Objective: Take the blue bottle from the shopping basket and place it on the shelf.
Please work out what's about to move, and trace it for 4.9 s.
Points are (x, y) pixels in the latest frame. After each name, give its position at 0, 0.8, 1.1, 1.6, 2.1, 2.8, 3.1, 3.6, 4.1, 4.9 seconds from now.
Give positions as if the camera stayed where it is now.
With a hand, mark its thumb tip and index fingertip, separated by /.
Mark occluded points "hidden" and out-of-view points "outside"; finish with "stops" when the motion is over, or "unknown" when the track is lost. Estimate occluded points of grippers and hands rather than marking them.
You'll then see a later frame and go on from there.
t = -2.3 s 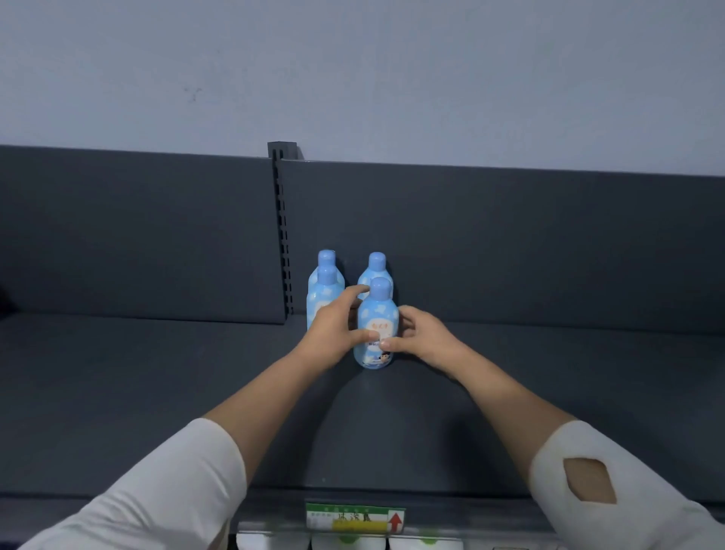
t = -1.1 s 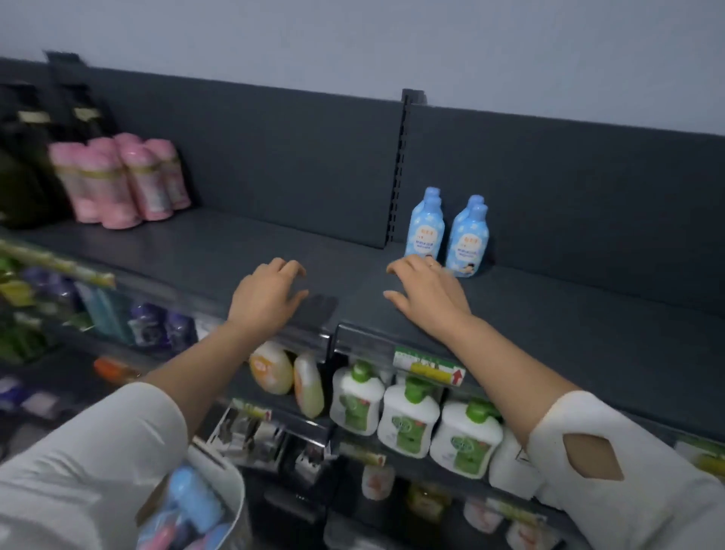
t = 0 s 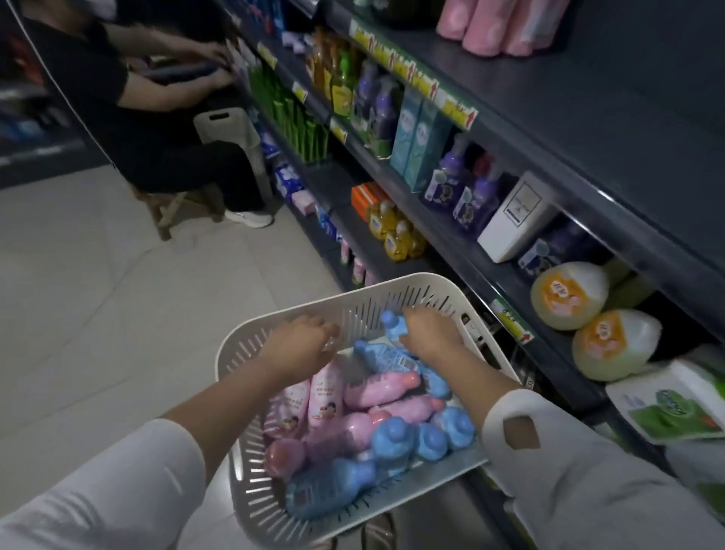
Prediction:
blue bottle: (394, 327) (388, 330) (368, 345) (353, 353) (377, 315) outside outside outside outside outside
blue bottle: (432, 379) (432, 379) (427, 361) (413, 343) (425, 331) outside outside outside outside outside
left hand: (338, 346)/(338, 325) (383, 358)/(379, 328) (368, 368)/(358, 340) (352, 377)/(343, 347) (376, 341)/(370, 308) outside outside outside outside outside
right hand: (405, 332)/(407, 313) (386, 341)/(392, 312) (407, 333)/(416, 326) (416, 357)/(425, 342) (414, 332)/(436, 316) outside outside outside outside outside

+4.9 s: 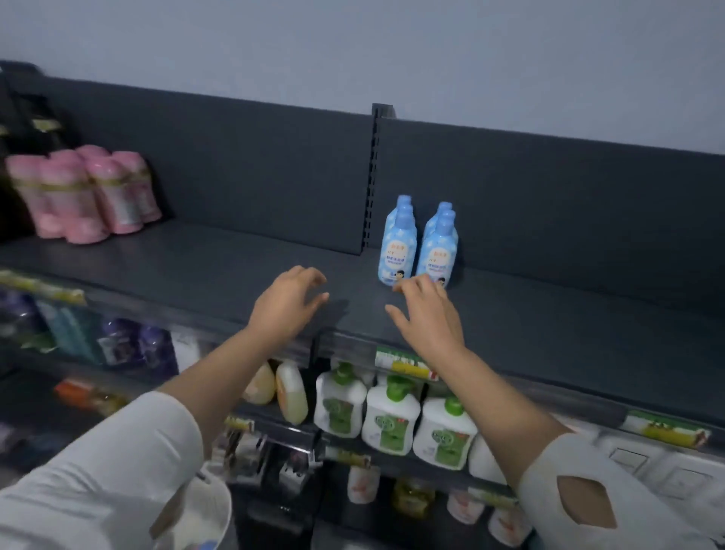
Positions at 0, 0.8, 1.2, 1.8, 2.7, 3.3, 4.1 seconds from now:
blue bottle: outside outside outside outside outside (59, 396) (400, 259)
blue bottle: outside outside outside outside outside (161, 409) (450, 283)
left hand: (327, 288)/(323, 277) outside outside outside outside (104, 413)/(101, 373) (410, 286)/(393, 253)
right hand: (387, 302)/(396, 286) outside/(103, 530) outside outside outside (157, 385)/(169, 378) (440, 251)/(458, 260)

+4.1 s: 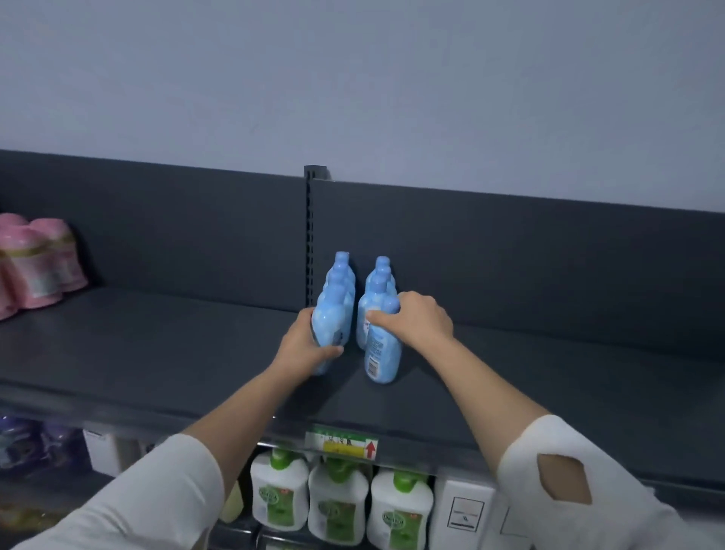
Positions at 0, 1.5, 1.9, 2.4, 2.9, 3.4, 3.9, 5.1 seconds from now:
blue bottle: (328, 323) (335, 326) (337, 326) (338, 304) stops
blue bottle: (383, 344) (382, 330) (379, 329) (378, 308) stops
left hand: (344, 348)/(327, 313) (335, 350)/(321, 318) (324, 355)/(306, 321) (83, 537)/(82, 526) outside outside outside outside
right hand: (372, 311)/(392, 318) (361, 351)/(391, 332) (356, 352)/(396, 329) (179, 492)/(192, 470) outside outside outside outside

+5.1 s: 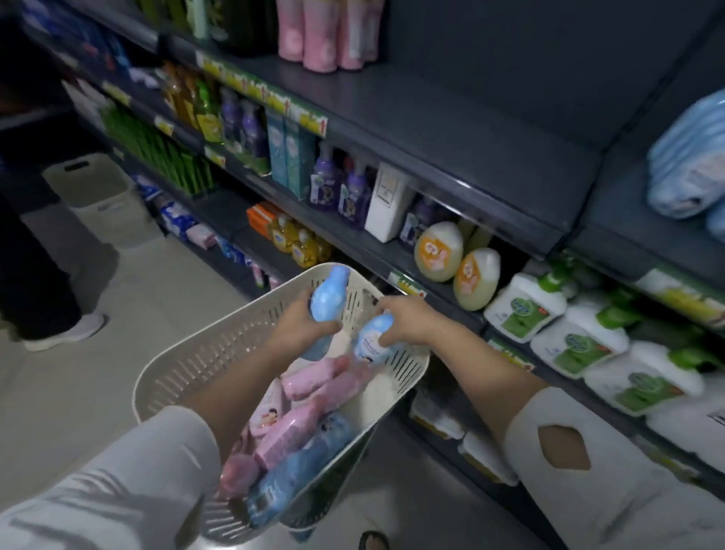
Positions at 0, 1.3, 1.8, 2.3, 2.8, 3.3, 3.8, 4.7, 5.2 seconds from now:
blue bottle: (327, 304) (722, 183) (703, 191) (698, 187) (716, 167) stops
blue bottle: (375, 339) outside outside outside outside stops
blue bottle: (281, 483) (281, 483) (281, 483) (281, 483) (281, 483) (281, 483) (280, 481) (270, 377) (273, 384)
left hand: (346, 325)/(330, 295) outside outside (707, 202)/(708, 143) (470, 251)/(458, 246) (252, 359)/(248, 357) (269, 431)/(274, 421) (276, 401)/(260, 364) (278, 409)/(261, 380)
right hand: (381, 341)/(376, 317) outside outside outside (537, 273)/(540, 258) (320, 359)/(313, 343) (321, 463)/(310, 447) (331, 417)/(333, 421) (330, 450)/(326, 422)

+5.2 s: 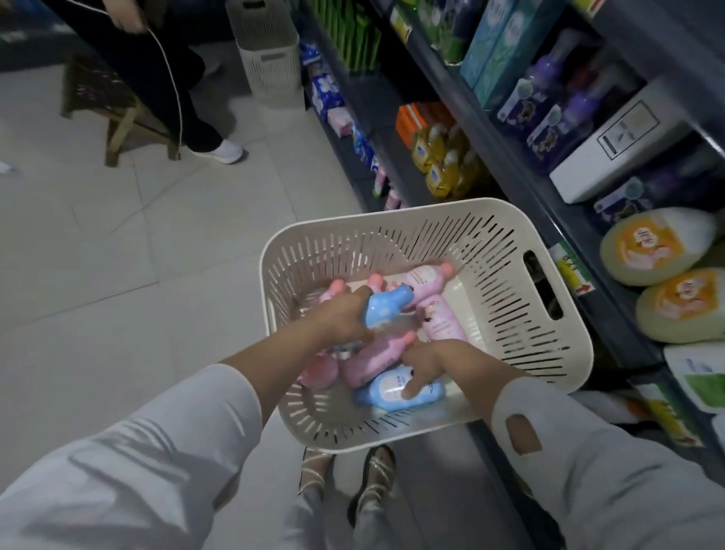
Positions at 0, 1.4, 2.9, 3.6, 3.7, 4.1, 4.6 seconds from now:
blue bottle: (383, 307) hidden outside stops
blue bottle: (400, 389) hidden outside stops
left hand: (377, 333)/(368, 295) outside outside outside outside outside outside
right hand: (404, 394)/(406, 364) outside unknown

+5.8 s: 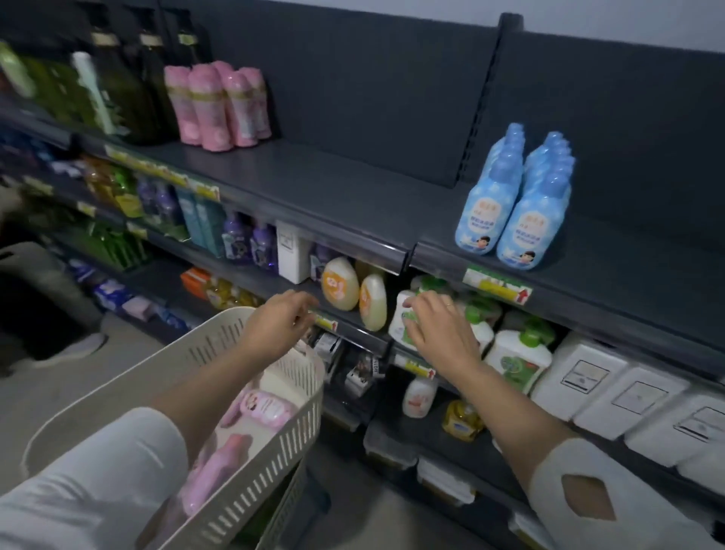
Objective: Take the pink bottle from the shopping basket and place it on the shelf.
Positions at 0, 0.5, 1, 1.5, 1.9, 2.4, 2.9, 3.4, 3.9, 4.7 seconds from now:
pink bottle: hidden (158, 450) (177, 451) (191, 459) (185, 434) (222, 285) (491, 166) (634, 98) (621, 104) (610, 131)
pink bottle: (214, 474) (214, 474) (214, 474) (225, 477) (221, 411) (278, 298) (532, 199) (656, 141) (605, 179) (580, 190)
left hand: (313, 311)/(316, 303) (165, 393)/(169, 379) (178, 433)/(179, 410) (201, 449)/(182, 429) (196, 438)/(189, 407) (251, 289)/(246, 256) (504, 168)/(488, 144) (634, 105)/(631, 70) (628, 114)/(631, 84) (611, 142)/(615, 117)
right hand: (406, 318)/(408, 308) (241, 374)/(234, 360) (225, 432)/(238, 423) (207, 466)/(212, 460) (219, 410)/(208, 395) (270, 280)/(284, 266) (535, 163)/(538, 167) (662, 107)/(680, 96) (603, 169)/(609, 148) (608, 164)/(616, 138)

